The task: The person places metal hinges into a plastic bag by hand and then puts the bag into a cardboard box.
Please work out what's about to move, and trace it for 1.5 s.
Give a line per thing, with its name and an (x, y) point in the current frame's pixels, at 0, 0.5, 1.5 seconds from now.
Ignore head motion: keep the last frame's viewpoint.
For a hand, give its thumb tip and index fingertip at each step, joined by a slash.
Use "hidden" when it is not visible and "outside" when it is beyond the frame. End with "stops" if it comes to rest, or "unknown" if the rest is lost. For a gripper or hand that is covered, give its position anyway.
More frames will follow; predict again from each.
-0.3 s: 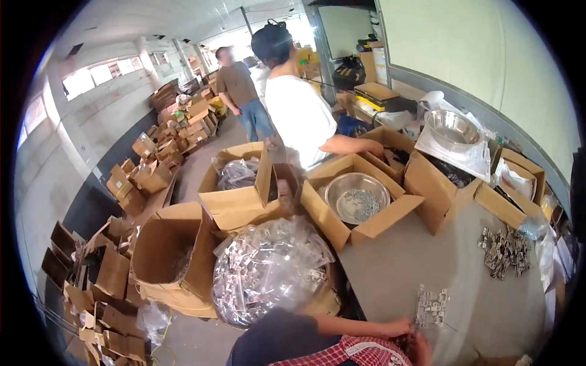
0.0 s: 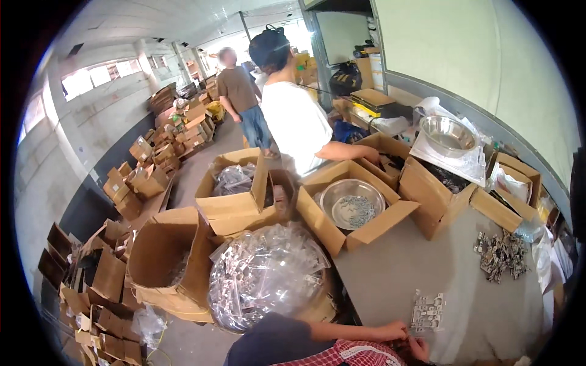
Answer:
left hand: (406, 337)/(405, 338) (404, 339)/(403, 341) (402, 326)/(398, 330)
right hand: (411, 338)/(410, 337) (410, 340)/(412, 337) (433, 338)/(431, 343)

